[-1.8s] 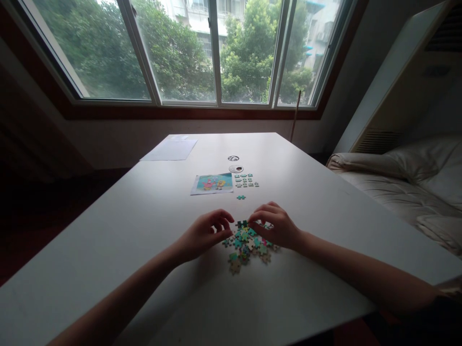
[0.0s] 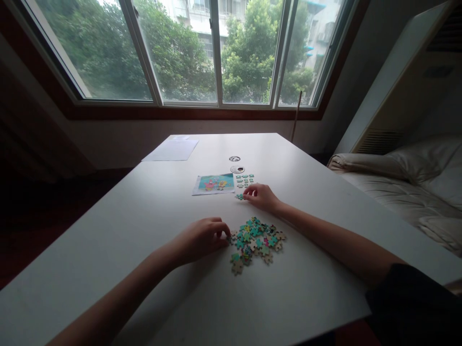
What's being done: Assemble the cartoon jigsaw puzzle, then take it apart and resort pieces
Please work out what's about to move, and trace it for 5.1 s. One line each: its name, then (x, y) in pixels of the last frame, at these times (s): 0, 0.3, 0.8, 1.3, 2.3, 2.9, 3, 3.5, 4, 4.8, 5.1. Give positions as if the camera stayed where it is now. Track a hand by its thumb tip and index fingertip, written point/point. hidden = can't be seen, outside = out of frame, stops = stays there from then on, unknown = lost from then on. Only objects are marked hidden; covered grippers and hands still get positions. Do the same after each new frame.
green jigsaw piece: (240, 197) (237, 198) (252, 194) (253, 197) stops
pale teal jigsaw piece: hidden hidden hidden hidden (230, 238) (240, 233) (244, 230) (247, 226) (266, 196) stops
left hand: (226, 242)/(230, 240) (226, 242)/(231, 240) (226, 242)/(231, 239) (227, 241)/(231, 240) (225, 240)/(229, 240) (237, 239)/(234, 238) (242, 235)/(239, 233) (244, 233)/(241, 229) (224, 233)/(230, 234) (228, 233)/(233, 235) (229, 233)/(235, 235)
right hand: (244, 196)/(244, 197) (242, 198)/(242, 198) (257, 194)/(257, 194) (260, 196)/(258, 196) (266, 212)/(262, 212) (254, 233)/(252, 232) (252, 236)/(250, 233) (252, 232)/(250, 232) (272, 199)/(270, 198) (269, 197)/(269, 197) (268, 197)/(266, 198)

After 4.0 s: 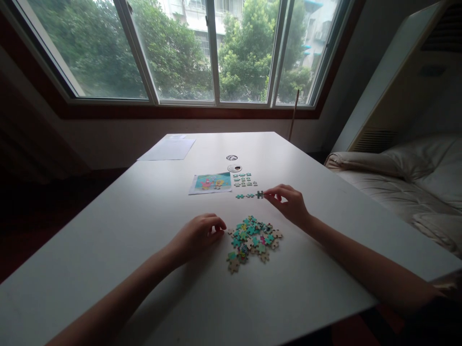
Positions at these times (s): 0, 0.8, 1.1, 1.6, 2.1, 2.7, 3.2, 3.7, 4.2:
teal and pink jigsaw piece: hidden hidden hidden hidden hidden (242, 227) (253, 207) (254, 204) (243, 203)
left hand: (219, 231)/(225, 233) (222, 232)/(228, 233) (224, 232)/(229, 233) (227, 232)/(234, 235) (228, 236)/(232, 240) (238, 231)/(234, 235) (228, 230)/(228, 232) stops
right hand: (267, 197)/(265, 196) (265, 195)/(264, 195) (263, 195)/(262, 196) (263, 195)/(262, 195) (261, 202)/(260, 204) (246, 229)/(247, 227) (261, 208)/(259, 207) (262, 207)/(261, 207) (249, 203)/(249, 204)

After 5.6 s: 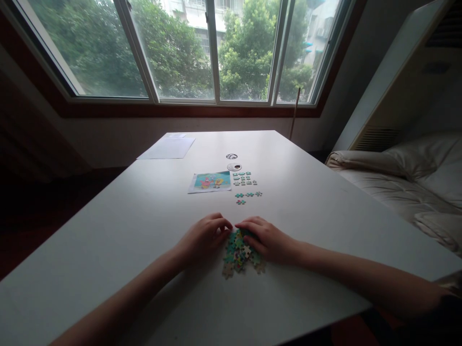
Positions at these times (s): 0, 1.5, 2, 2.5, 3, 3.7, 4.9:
green jigsaw edge piece: hidden (246, 235) (245, 233) (241, 227) (253, 209) (260, 200) (260, 182)
left hand: (227, 231)/(232, 232) (245, 236)/(247, 240) (245, 235)/(243, 241) (242, 226)/(235, 235) (233, 225)/(233, 227) (225, 230)/(228, 232) (223, 231)/(228, 235)
right hand: (245, 239)/(234, 229) (251, 241)/(248, 238) (252, 234)/(246, 230) (244, 237)/(247, 223) (258, 218)/(256, 207) (265, 208)/(264, 199) (262, 184)/(261, 182)

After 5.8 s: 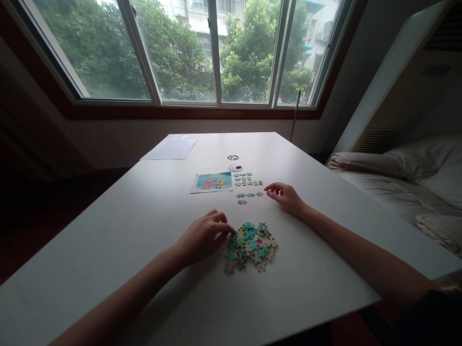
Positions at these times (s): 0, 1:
left hand: (228, 232)/(236, 236) (226, 230)/(230, 228)
right hand: (268, 193)/(266, 191) (245, 236)/(241, 236)

